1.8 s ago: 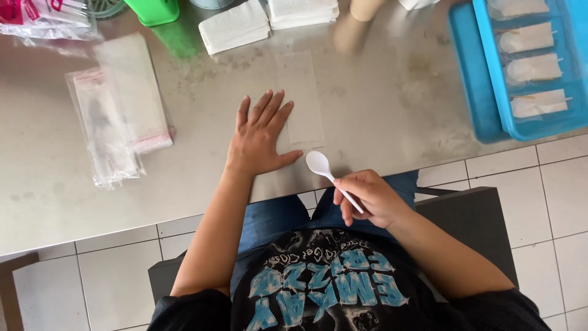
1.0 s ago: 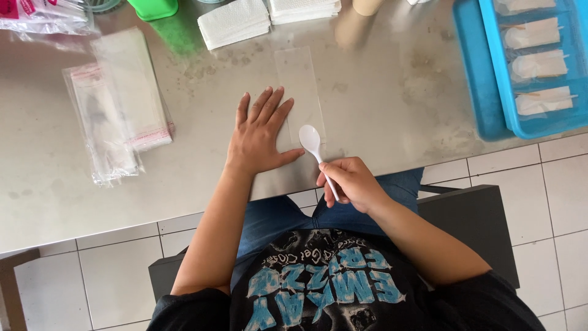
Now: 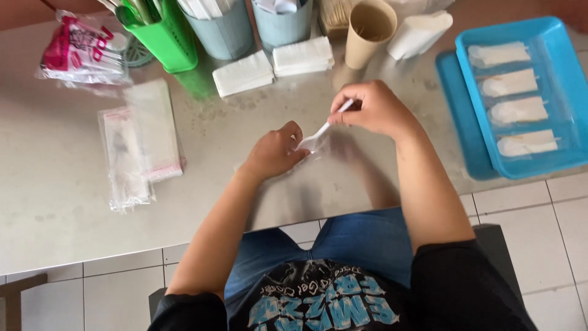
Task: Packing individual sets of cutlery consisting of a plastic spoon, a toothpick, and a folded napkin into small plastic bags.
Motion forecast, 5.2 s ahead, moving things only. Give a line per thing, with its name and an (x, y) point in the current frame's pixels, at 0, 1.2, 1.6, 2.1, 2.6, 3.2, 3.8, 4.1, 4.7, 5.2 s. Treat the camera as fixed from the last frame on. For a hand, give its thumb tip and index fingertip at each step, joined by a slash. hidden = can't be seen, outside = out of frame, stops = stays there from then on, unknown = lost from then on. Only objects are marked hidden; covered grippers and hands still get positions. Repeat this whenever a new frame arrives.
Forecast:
white plastic spoon: (324, 127) (291, 137) (287, 145) (300, 118) (297, 136) (297, 150) stops
small clear plastic bag: (280, 162) (291, 157) (290, 155) (298, 119) (300, 128) (298, 147) stops
left hand: (306, 155)/(298, 141) (285, 119)/(299, 130) (274, 124)/(285, 139) (294, 132)/(305, 128) (300, 129)/(313, 126) (304, 171)/(304, 153) (307, 173)/(305, 156) (279, 153)/(277, 141) (291, 66)/(292, 56) (291, 62)/(292, 60)
right hand: (331, 121)/(332, 111) (289, 104)/(291, 90) (282, 124)/(282, 101) (302, 84)/(306, 70) (295, 97)/(298, 87) (287, 117)/(289, 111) (320, 98)/(321, 93) (324, 90)/(325, 87) stops

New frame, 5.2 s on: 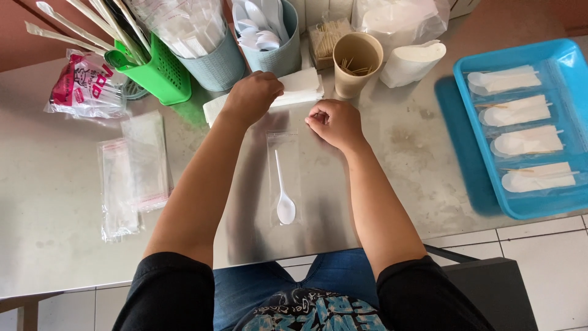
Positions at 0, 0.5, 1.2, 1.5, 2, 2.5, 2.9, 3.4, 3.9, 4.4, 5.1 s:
white plastic spoon: (281, 188) (281, 188) (281, 188) (283, 188) (258, 164) (242, 144) (245, 146) (248, 149) (247, 149) stops
small clear plastic bag: (284, 181) (284, 181) (284, 181) (285, 180) (264, 164) (251, 143) (253, 145) (255, 148) (254, 147) stops
folded white napkin: (298, 85) (294, 86) (294, 114) (300, 109) (311, 103) (315, 116) (315, 126) (316, 124) (299, 131) (299, 130) (270, 140)
left hand: (277, 94)/(278, 92) (272, 75)/(279, 74) (279, 160)/(251, 133) (296, 218)/(259, 206) (238, 175)/(233, 173) (219, 153)/(220, 151) (221, 154)/(222, 151) (224, 157)/(224, 150) (222, 156)/(224, 149) (216, 155)/(222, 148) (207, 152)/(219, 151)
right hand: (311, 122)/(311, 118) (310, 118)/(310, 114) (305, 114)/(307, 107) (311, 108)/(312, 100) (323, 104)/(325, 98) (325, 115)/(327, 108) (326, 126)/(325, 119) (329, 120)/(325, 115) (308, 128)/(308, 125) (312, 124)/(310, 122) (298, 132)/(297, 128)

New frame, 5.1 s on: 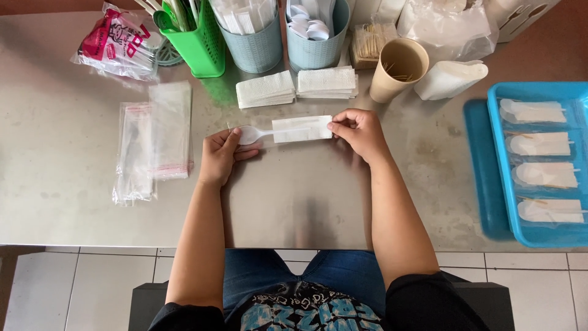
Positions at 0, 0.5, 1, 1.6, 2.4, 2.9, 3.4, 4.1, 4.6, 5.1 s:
white plastic spoon: (271, 132) (272, 134) (272, 135) (295, 120) (303, 166) (319, 177) stops
small clear plastic bag: (278, 131) (275, 133) (274, 133) (297, 115) (302, 158) (320, 164) stops
folded white napkin: (302, 129) (284, 132) (277, 132) (300, 111) (302, 157) (313, 156) stops
brown paper cup of toothpicks: (399, 69) (399, 69) (399, 69) (399, 69) (399, 69) (399, 69) (399, 69) (399, 73) (388, 89) (382, 88)
left hand: (237, 130)/(247, 131) (236, 131)/(247, 133) (235, 131)/(246, 135) (274, 150)/(287, 141) (305, 179)/(301, 157) outside/(406, 310) outside (266, 164)/(256, 173) (374, 125)/(368, 116) (373, 99)/(380, 107)
right hand: (331, 126)/(330, 122) (315, 128)/(316, 123) (313, 129)/(310, 121) (306, 127)/(310, 105) (294, 158)/(302, 152) (304, 165)/(327, 152) (315, 144)/(337, 141) (371, 92)/(413, 74) (379, 84)/(416, 67) (381, 89)/(408, 72)

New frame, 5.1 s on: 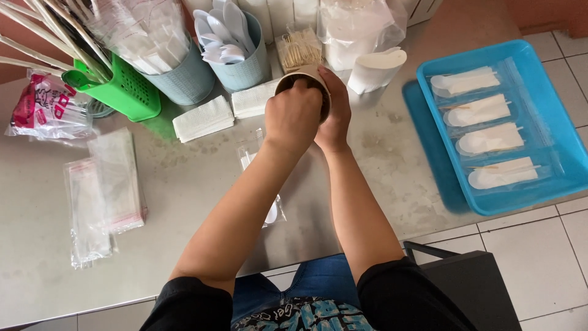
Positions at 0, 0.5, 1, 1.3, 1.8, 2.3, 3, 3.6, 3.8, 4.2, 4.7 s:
white plastic spoon: (270, 211) (270, 211) (270, 211) (270, 211) (270, 211) (243, 194) (224, 177) (219, 188) (218, 188) (223, 185) (242, 162)
small clear plastic bag: (256, 170) (256, 170) (256, 170) (256, 170) (256, 170) (241, 189) (216, 174) (209, 182) (206, 183) (215, 181) (231, 160)
folded white napkin: (250, 164) (250, 164) (250, 164) (250, 164) (250, 164) (245, 187) (219, 167) (215, 178) (212, 179) (217, 174) (241, 146)
brown paper cup of toothpicks: (304, 96) (299, 97) (301, 98) (304, 85) (320, 74) stops
wooden toothpick: hidden hidden (297, 89) (291, 93) (210, 149) (179, 169) (149, 165) (154, 166) (164, 166) (192, 161) hidden
left hand: (299, 107)/(306, 114) (294, 109)/(300, 112) (285, 112)/(288, 113) (281, 118)/(282, 114) (216, 160)/(217, 156) (185, 177)/(184, 176) (144, 172)/(144, 168) (139, 168)/(137, 168) (148, 165)/(146, 165) (169, 154)/(169, 141) (214, 107)/(229, 103)
right hand: (306, 95)/(325, 75) (300, 97)/(317, 75) (295, 100)/(316, 75) (292, 102)/(321, 68) (303, 101)/(334, 81) (262, 223)/(277, 195) (254, 181)/(254, 176) (254, 185)/(252, 180) (253, 186)/(251, 182) (255, 186)/(254, 181) (261, 184)/(258, 174)

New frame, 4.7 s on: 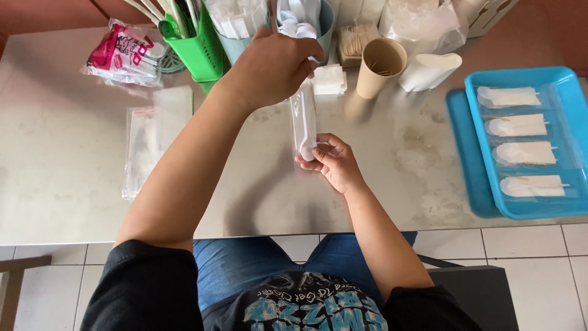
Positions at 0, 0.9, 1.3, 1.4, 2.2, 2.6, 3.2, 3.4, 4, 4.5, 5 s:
white plastic spoon: (305, 124) (322, 115) (309, 119) (299, 127) (335, 173) (511, 171) (559, 184) (552, 183) (545, 189) (534, 189) (534, 189)
small clear plastic bag: (303, 116) (323, 102) (308, 108) (296, 119) (337, 165) (520, 169) (567, 182) (559, 181) (545, 188) (534, 189) (534, 189)
folded white napkin: (303, 112) (321, 101) (307, 110) (296, 119) (332, 164) (519, 167) (572, 180) (562, 180) (549, 186) (540, 188) (540, 188)
left hand: (304, 63)/(316, 64) (254, 137)/(253, 127) (262, 145)/(263, 138) (273, 150)/(272, 136) (324, 181)/(323, 176) (296, 163)/(300, 161) (300, 166)/(303, 164) (301, 166)/(303, 165) (301, 166)/(304, 165) (299, 167)/(302, 165) (285, 158)/(289, 155)
right hand: (313, 150)/(311, 142) (320, 139)/(319, 136) (314, 141)/(312, 138) (307, 146)/(306, 143) (331, 166)/(336, 158) (528, 160)/(549, 156) (583, 176)/outside (568, 173)/outside (551, 182)/(577, 189) (558, 175)/outside (396, 126)/(408, 121)

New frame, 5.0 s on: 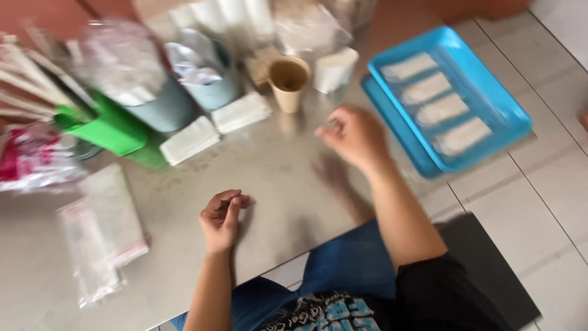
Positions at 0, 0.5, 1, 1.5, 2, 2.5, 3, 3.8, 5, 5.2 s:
small clear plastic bag: hidden (75, 254) (75, 254) (75, 254) (78, 252) (71, 255) (62, 252) (251, 178) stops
left hand: (235, 197)/(239, 193) (211, 190)/(215, 185) (169, 204)/(166, 199) (124, 225)/(92, 232) (99, 237)/(96, 238) (84, 232)/(82, 238) (76, 206)/(83, 209) (272, 190)/(266, 196) (260, 222)/(240, 180) (257, 224)/(238, 181)
right hand: (322, 132)/(332, 122) (258, 145)/(257, 142) (256, 139)/(258, 139) (256, 140)/(258, 142) (257, 139)/(258, 142) (258, 138)/(259, 141) (255, 141)/(258, 144) (251, 163)/(250, 163) (251, 153)/(250, 148) (252, 141)/(253, 136)

